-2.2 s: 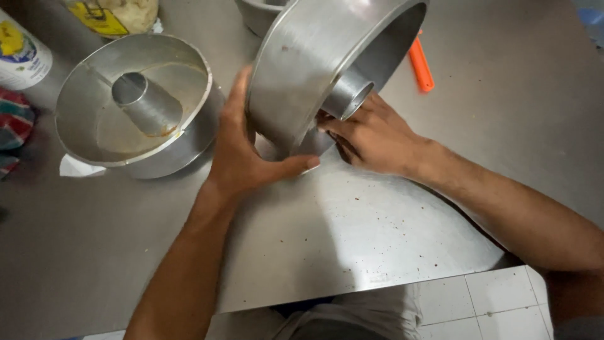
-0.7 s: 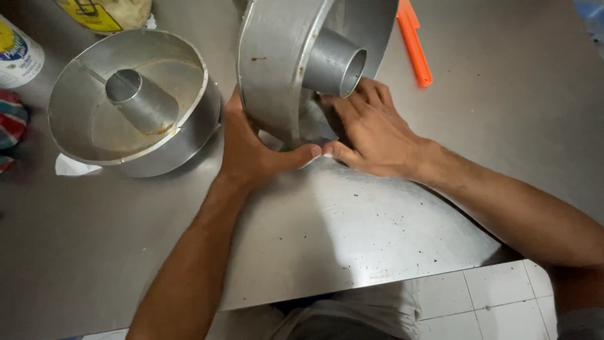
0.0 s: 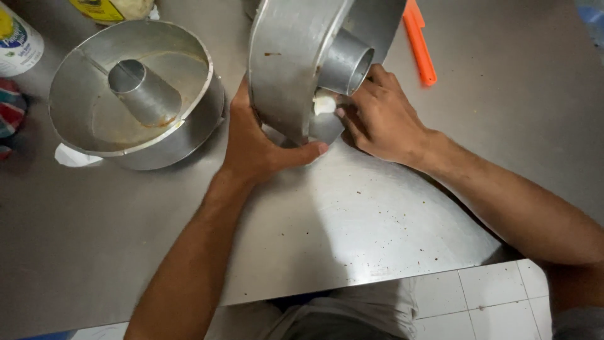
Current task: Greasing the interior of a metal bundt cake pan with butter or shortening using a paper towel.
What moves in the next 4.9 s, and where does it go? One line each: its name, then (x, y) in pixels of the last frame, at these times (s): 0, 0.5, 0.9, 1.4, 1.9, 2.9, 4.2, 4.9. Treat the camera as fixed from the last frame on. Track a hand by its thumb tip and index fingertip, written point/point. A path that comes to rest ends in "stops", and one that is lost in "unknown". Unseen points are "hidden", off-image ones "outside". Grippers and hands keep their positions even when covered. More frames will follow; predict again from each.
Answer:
metal bundt cake pan: (321, 55) (306, 47) (302, 43) (308, 47) (306, 48) (334, 58) (353, 78) (291, 64)
crumpled greasy paper towel: (325, 104) (332, 119) (346, 108) (336, 122) (330, 112) hidden hidden (366, 89)
left hand: (327, 144)/(285, 80) (316, 138)/(276, 93) (314, 131)/(273, 85) (315, 136)/(273, 93) (319, 137)/(273, 91) (327, 145)/(265, 69) (348, 193)/(283, 111) (316, 184)/(231, 107)
right hand: (341, 113)/(340, 102) (347, 112)/(338, 115) (361, 90)/(354, 90) (348, 117)/(343, 118) (334, 110)/(343, 107) (391, 70)/(369, 62) (356, 115)/(340, 122) (362, 88)/(361, 86)

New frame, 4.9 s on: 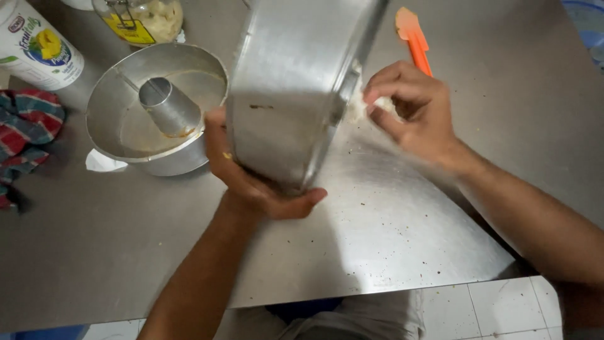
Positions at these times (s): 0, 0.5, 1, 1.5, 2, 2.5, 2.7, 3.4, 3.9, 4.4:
metal bundt cake pan: (300, 83) (290, 89) (281, 77) (289, 76) (315, 80) (317, 87) (325, 91) (305, 92) (292, 94) (297, 94)
crumpled greasy paper towel: (370, 106) (342, 197) (365, 121) (348, 147) (353, 169) (348, 176) (347, 186) (365, 155) (361, 126) (376, 106)
left hand: (320, 189)/(246, 119) (323, 181)/(243, 131) (312, 167)/(233, 102) (319, 169)/(243, 106) (332, 172)/(264, 114) (339, 177)/(272, 112) (338, 178)/(276, 110) (330, 166)/(263, 116) (317, 156)/(250, 107) (301, 160)/(230, 94)
right hand: (367, 105)/(365, 103) (325, 200)/(312, 184) (372, 99)/(364, 115) (352, 148)/(369, 165) (338, 173)/(338, 180) (330, 183)/(331, 177) (331, 186)/(331, 187) (351, 155)/(355, 152) (370, 132)/(358, 119) (355, 113)/(368, 100)

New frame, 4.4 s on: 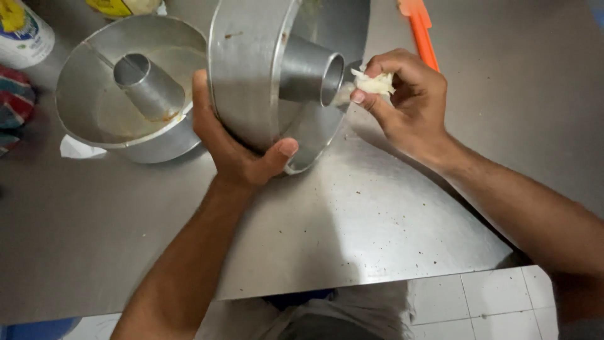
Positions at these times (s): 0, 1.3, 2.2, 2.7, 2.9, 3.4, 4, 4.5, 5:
metal bundt cake pan: (286, 68) (373, 88) (347, 78) (367, 81) (368, 83) (355, 85) (328, 87) (330, 91) (325, 91)
crumpled greasy paper towel: (374, 84) hidden hidden hidden hidden hidden (366, 38) (365, 45) (367, 59)
left hand: (291, 143)/(210, 67) (362, 199)/(308, 86) (357, 175)/(284, 87) (364, 179)/(308, 93) (367, 185)/(308, 92) (342, 172)/(295, 83) (296, 146)/(233, 70) (277, 133)/(246, 56) (267, 134)/(237, 53)
right hand: (351, 92)/(366, 78) (376, 84)/(396, 78) (345, 152)/(360, 150) (352, 155)/(383, 139) (361, 140)/(384, 134) (380, 119)/(353, 44) (383, 91)/(381, 48) (390, 120)/(356, 55) (348, 160)/(359, 75)

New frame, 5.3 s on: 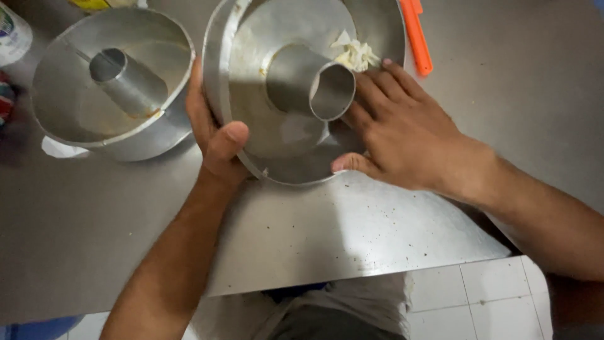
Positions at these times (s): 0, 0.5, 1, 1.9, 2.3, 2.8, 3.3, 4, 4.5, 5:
metal bundt cake pan: (302, 80) (300, 80) (304, 89) (295, 81) (320, 95) (292, 75) (329, 109) (294, 81) (296, 81) (293, 72)
crumpled greasy paper towel: (354, 53) (352, 48) (351, 31) (342, 32) (347, 19) (344, 50) (333, 57) (350, 64) (349, 46) (300, 133)
left hand: (240, 127)/(233, 44) (248, 133)/(236, 56) (262, 150)/(214, 53) (244, 130)/(202, 45) (272, 144)/(261, 85) (251, 137)/(196, 47) (276, 160)/(273, 83) (228, 131)/(219, 47) (253, 155)/(189, 64) (273, 153)/(200, 67)
right hand: (331, 170)/(339, 98) (320, 141)/(347, 75) (333, 112)/(340, 60) (331, 117)/(334, 57) (340, 93)/(333, 49) (363, 103)/(345, 85) (360, 47)/(331, 43) (348, 113)/(352, 102) (350, 117)/(345, 92) (319, 166)/(301, 150)

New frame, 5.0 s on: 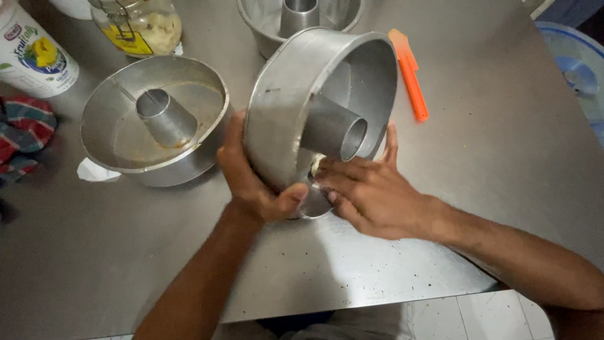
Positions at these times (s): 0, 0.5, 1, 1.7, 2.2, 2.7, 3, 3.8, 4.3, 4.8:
metal bundt cake pan: (321, 119) (328, 118) (329, 117) (309, 111) (312, 109) (325, 111) (326, 110) (327, 108) (328, 102) (327, 102)
crumpled greasy paper towel: (318, 167) (328, 177) (316, 203) (308, 171) (324, 168) (319, 175) (330, 162) (327, 160) (321, 154) (322, 153)
left hand: (301, 184)/(244, 112) (319, 186)/(278, 131) (312, 191)/(270, 120) (274, 170)/(247, 112) (284, 166)/(253, 109) (303, 183)/(272, 123) (303, 175)/(274, 125) (308, 179)/(275, 129) (325, 170)/(280, 123) (323, 171)/(274, 119)
right hand: (335, 197)/(317, 183) (327, 203)/(329, 156) (340, 245)/(305, 199) (322, 221)/(304, 191) (331, 167)/(328, 160) (321, 182)/(322, 172) (341, 155)/(351, 154) (327, 165)/(334, 154) (326, 175)/(320, 168) (324, 172)/(327, 178)

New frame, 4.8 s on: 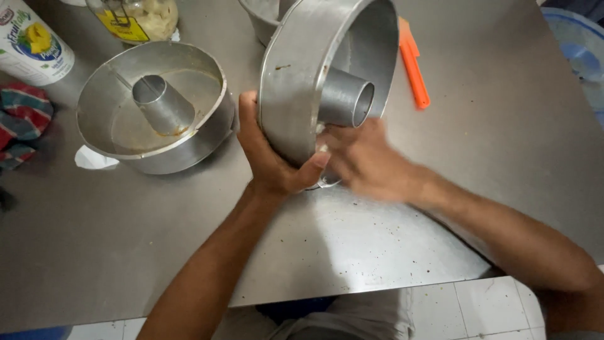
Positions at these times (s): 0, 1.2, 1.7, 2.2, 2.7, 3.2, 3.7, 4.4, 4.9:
metal bundt cake pan: (327, 87) (338, 93) (333, 91) (326, 91) (322, 92) (308, 90) (311, 91) (298, 97) (297, 102)
crumpled greasy paper towel: (322, 142) hidden hidden hidden hidden hidden (328, 182) (382, 147) (406, 101)
left hand: (324, 158)/(274, 105) (336, 185)/(288, 116) (330, 176)/(277, 113) (331, 175)/(276, 108) (329, 177)/(274, 109) (315, 165)/(262, 105) (324, 166)/(257, 108) (308, 176)/(240, 107) (306, 182)/(238, 117)
right hand: (324, 161)/(327, 167) (341, 154)/(332, 124) (342, 141)/(342, 138) (326, 175)/(334, 141) (326, 178)/(329, 149) (314, 177)/(310, 160) (320, 191)/(309, 185) (363, 139)/(357, 142) (381, 93)/(377, 101)

